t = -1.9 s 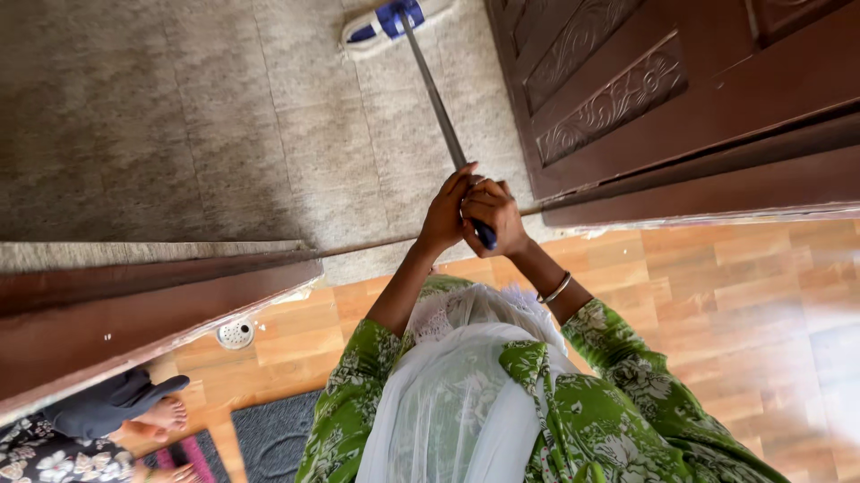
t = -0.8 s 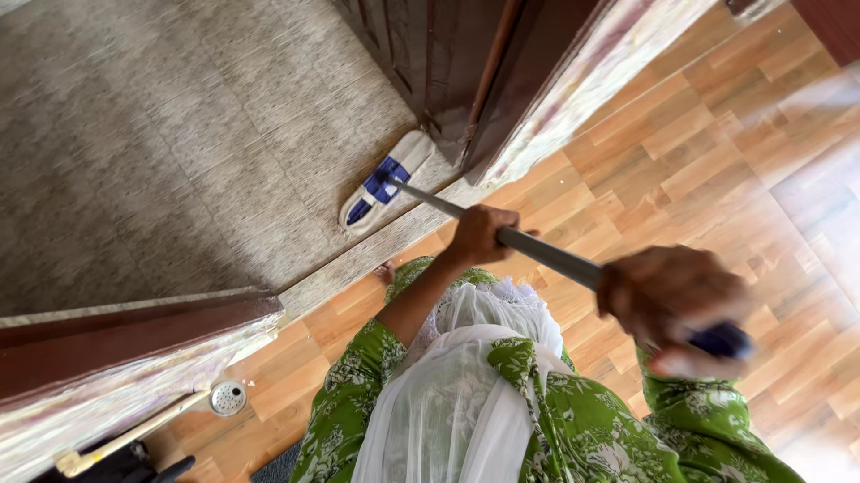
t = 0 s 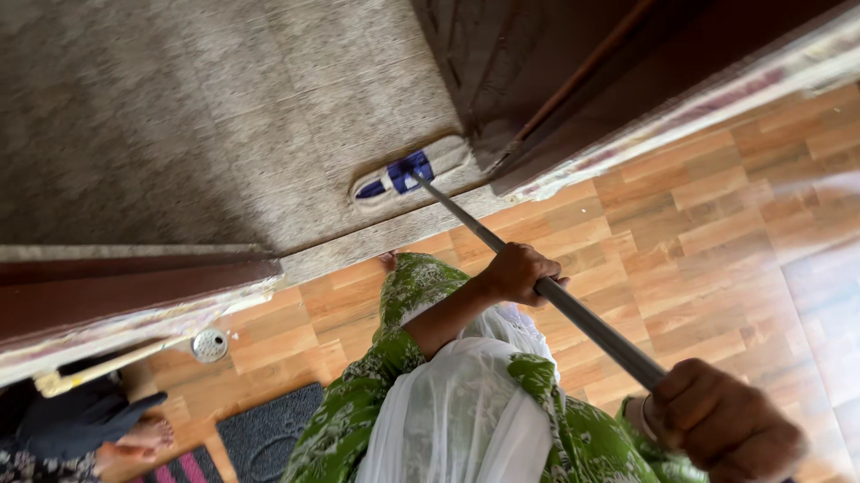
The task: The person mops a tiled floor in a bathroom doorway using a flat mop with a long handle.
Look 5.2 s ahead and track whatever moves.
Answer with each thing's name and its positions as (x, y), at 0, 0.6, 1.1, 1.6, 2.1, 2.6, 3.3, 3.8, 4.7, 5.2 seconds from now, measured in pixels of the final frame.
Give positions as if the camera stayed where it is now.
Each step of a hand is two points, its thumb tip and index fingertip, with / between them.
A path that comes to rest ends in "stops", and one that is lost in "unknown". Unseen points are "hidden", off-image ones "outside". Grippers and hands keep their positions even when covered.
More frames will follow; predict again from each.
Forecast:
flat mop with long gray handle and blue-white head: (473, 225) (379, 120) (375, 63) (416, 153) (418, 156) (382, 70) (417, 193) (426, 177) (419, 158) (419, 149)
left hand: (563, 282)/(538, 284) (402, 192)/(382, 167) (380, 232)/(375, 226) (544, 303)/(538, 252) (553, 345)/(552, 303) (452, 202)/(427, 166) (593, 360)/(599, 293) (591, 331)/(579, 297) (529, 251)/(513, 225) (513, 255)/(499, 238)
right hand: (723, 478)/(733, 456) (427, 251)/(425, 249) (397, 177)/(406, 172) (461, 290)/(462, 262) (446, 296)/(440, 260) (399, 213)/(389, 187) (533, 331)/(505, 281) (465, 335)/(475, 306) (440, 271)/(447, 255) (442, 269)/(445, 256)

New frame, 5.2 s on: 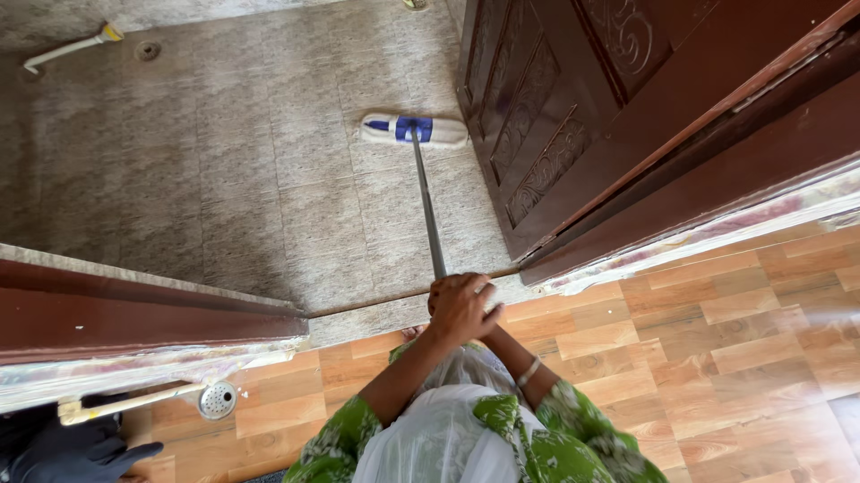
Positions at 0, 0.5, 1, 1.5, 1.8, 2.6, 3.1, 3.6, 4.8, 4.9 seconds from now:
flat mop with long gray handle and blue-white head: (427, 201) (432, 218) (431, 207) (423, 190) (436, 204) (441, 186) (495, 233) (537, 240) (325, 270) (348, 265)
left hand: (503, 305)/(492, 288) (537, 356)/(531, 322) (520, 335)/(524, 327) (496, 285)/(489, 264) (543, 342)/(545, 315) (502, 295)/(502, 288) (612, 408)/(625, 384) (583, 361)/(606, 298) (375, 284)/(370, 277) (392, 273)/(388, 262)
right hand: (435, 310)/(441, 300) (456, 344)/(456, 332) (452, 318)/(450, 307) (445, 294)/(442, 286) (474, 317)/(466, 308) (467, 273)/(452, 272) (558, 336)/(543, 331) (627, 349)/(635, 346) (468, 299)/(462, 302) (511, 286)/(498, 288)

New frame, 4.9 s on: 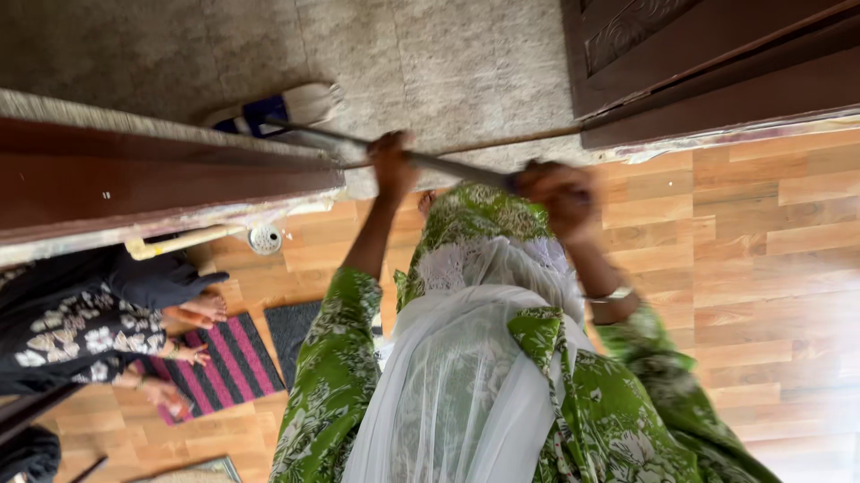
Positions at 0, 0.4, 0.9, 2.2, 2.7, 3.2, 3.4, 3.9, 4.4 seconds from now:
flat mop with long gray handle and blue-white head: (363, 144) (550, 148) (570, 153) outside (429, 53) outside outside (473, 33) outside
left hand: (414, 150)/(410, 138) (646, 182)/(648, 168) (659, 184)/(661, 173) (400, 163)/(384, 138) (573, 281)/(593, 225) (500, 148)/(499, 116) (459, 119)/(467, 97) (512, 247)/(519, 230) (514, 146)/(516, 146)
right hand: (554, 193)/(537, 196) (794, 280)/(776, 271) (714, 308)/(706, 311) (417, 55)/(416, 65) (501, 199)/(502, 185) (436, 133)/(428, 109) (419, 131)/(414, 114) (481, 177)/(470, 197) (487, 93)/(473, 108)

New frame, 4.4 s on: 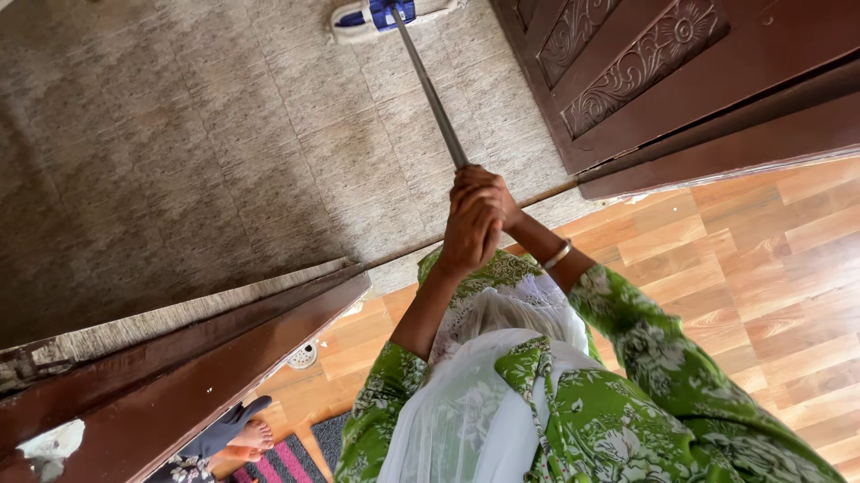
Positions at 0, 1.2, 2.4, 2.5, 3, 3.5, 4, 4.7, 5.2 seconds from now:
flat mop with long gray handle and blue-white head: (430, 91) (458, 72) (524, 103) (517, 90) (499, 65) (520, 106) (499, 80) (529, 108) (517, 103)
left hand: (499, 219)/(502, 218) (569, 199)/(560, 190) (628, 263)/(626, 239) (630, 237)/(627, 216) (576, 177)/(554, 172) (633, 264)/(607, 252) (566, 194)/(558, 190) (640, 258)/(636, 240) (590, 235)/(581, 221)
right hand: (464, 180)/(455, 194) (507, 163)/(509, 160) (567, 206)/(555, 211) (561, 191)/(553, 194) (521, 158)/(517, 150) (551, 214)/(549, 222) (526, 188)/(520, 184) (557, 212)/(540, 217) (523, 219)/(520, 212)

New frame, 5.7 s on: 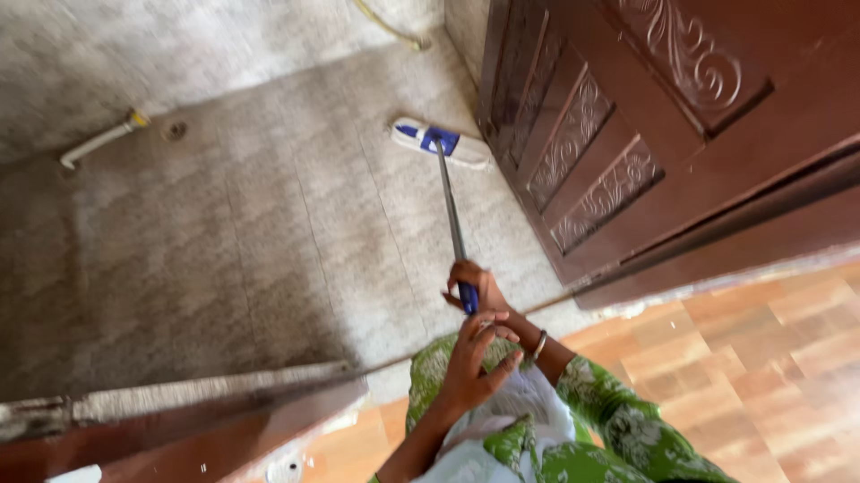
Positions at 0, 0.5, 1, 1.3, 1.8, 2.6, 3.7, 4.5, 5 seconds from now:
flat mop with long gray handle and blue-white head: (450, 204) (490, 255) (474, 205) (490, 229) (549, 276) (502, 203) (478, 278) (427, 152) (414, 146)
left hand: (520, 353)/(511, 336) (584, 408)/(571, 384) (546, 332)/(531, 314) (589, 362)/(574, 337) (663, 458)/(685, 442) (578, 346)/(566, 319) (627, 459)/(597, 447) (435, 281)/(422, 261) (465, 231)/(452, 206)
right hand: (446, 295)/(452, 286) (514, 342)/(510, 336) (493, 274)/(495, 269) (525, 307)/(530, 303) (586, 384)/(603, 388) (504, 263)/(515, 264) (538, 408)/(539, 396) (433, 206)/(442, 208) (439, 217)/(446, 213)

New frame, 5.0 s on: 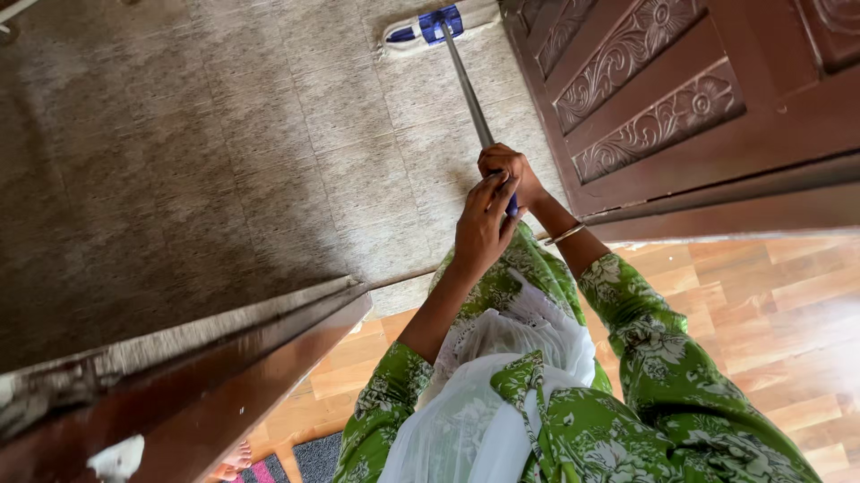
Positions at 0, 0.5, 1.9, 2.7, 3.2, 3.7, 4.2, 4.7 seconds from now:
flat mop with long gray handle and blue-white head: (468, 89) outside (352, 126) (337, 8) (364, 45) (417, 131) (472, 112) (554, 197)
left hand: (525, 207)/(514, 175) (490, 112)/(494, 74) (464, 188)/(453, 205) (396, 192)/(381, 184) (406, 195)/(395, 187) (460, 235)/(452, 212) (535, 233)/(539, 230) (703, 321)/(663, 323)
right hand: (485, 178)/(494, 173) (475, 93)/(473, 83) (393, 203)/(407, 203) (380, 85)/(375, 87) (378, 121)/(378, 122) (430, 243)/(435, 236) (492, 199)/(484, 194) (578, 272)/(576, 269)

